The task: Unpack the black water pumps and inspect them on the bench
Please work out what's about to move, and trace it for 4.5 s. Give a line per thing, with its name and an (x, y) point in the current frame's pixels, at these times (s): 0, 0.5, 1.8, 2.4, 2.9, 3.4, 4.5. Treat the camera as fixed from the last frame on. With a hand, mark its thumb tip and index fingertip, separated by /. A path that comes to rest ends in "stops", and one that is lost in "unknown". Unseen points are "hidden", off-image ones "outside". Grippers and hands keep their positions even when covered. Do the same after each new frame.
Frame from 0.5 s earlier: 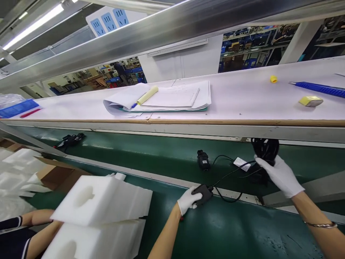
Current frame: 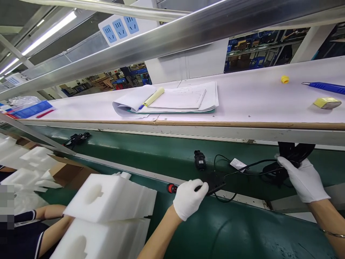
black water pump with cable and control box: (291, 155) (281, 157) (220, 175) (217, 174) (210, 171) (207, 172) (191, 165)
left hand: (200, 191)/(209, 186) (199, 198)/(208, 200) (214, 173)/(211, 169) (207, 164)/(210, 172) (202, 161)/(203, 169) (193, 158)/(202, 166) (183, 158)/(190, 161)

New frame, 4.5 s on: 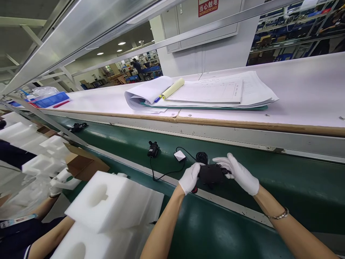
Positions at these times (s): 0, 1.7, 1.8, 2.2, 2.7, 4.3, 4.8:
black water pump with cable and control box: (209, 173) (201, 166) stops
right hand: (228, 152)/(211, 160) outside outside outside outside unknown

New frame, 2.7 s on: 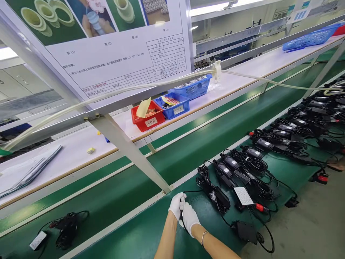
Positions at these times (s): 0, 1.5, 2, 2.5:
black water pump with cable and control box: (182, 204) hidden (165, 225) (147, 242)

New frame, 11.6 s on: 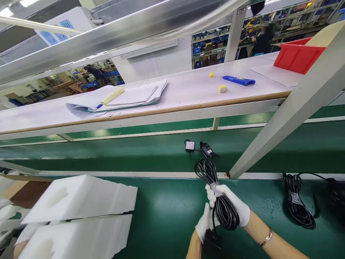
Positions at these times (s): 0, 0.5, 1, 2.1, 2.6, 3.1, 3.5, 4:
black water pump with cable and control box: (217, 196) (222, 170) (214, 165) (198, 148) (245, 145) (313, 140) stops
black water pump with cable and control box: outside outside outside outside outside outside (341, 194) (342, 181)
left hand: (202, 198)/(210, 200) (183, 191)/(214, 208) (176, 171)/(179, 204) (173, 165)/(174, 157) unknown
right hand: (212, 186)/(209, 191) (231, 156)/(227, 153) (227, 157)/(222, 153) (207, 152)/(204, 155) (203, 168)/(206, 169) outside (324, 214)/(326, 213) (332, 184)/(334, 180)

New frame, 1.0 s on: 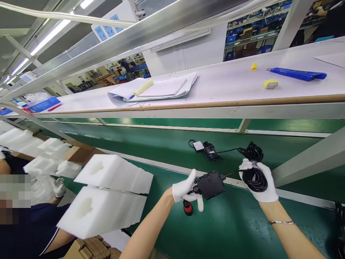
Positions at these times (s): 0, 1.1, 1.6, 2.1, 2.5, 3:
black water pump with cable and control box: (252, 173) (227, 149) (295, 156) outside stops
left hand: (194, 168)/(193, 200) (190, 161)/(192, 153) unknown
right hand: (255, 165)/(249, 159) (228, 155)/(224, 158) (222, 171)/(225, 173) outside outside outside

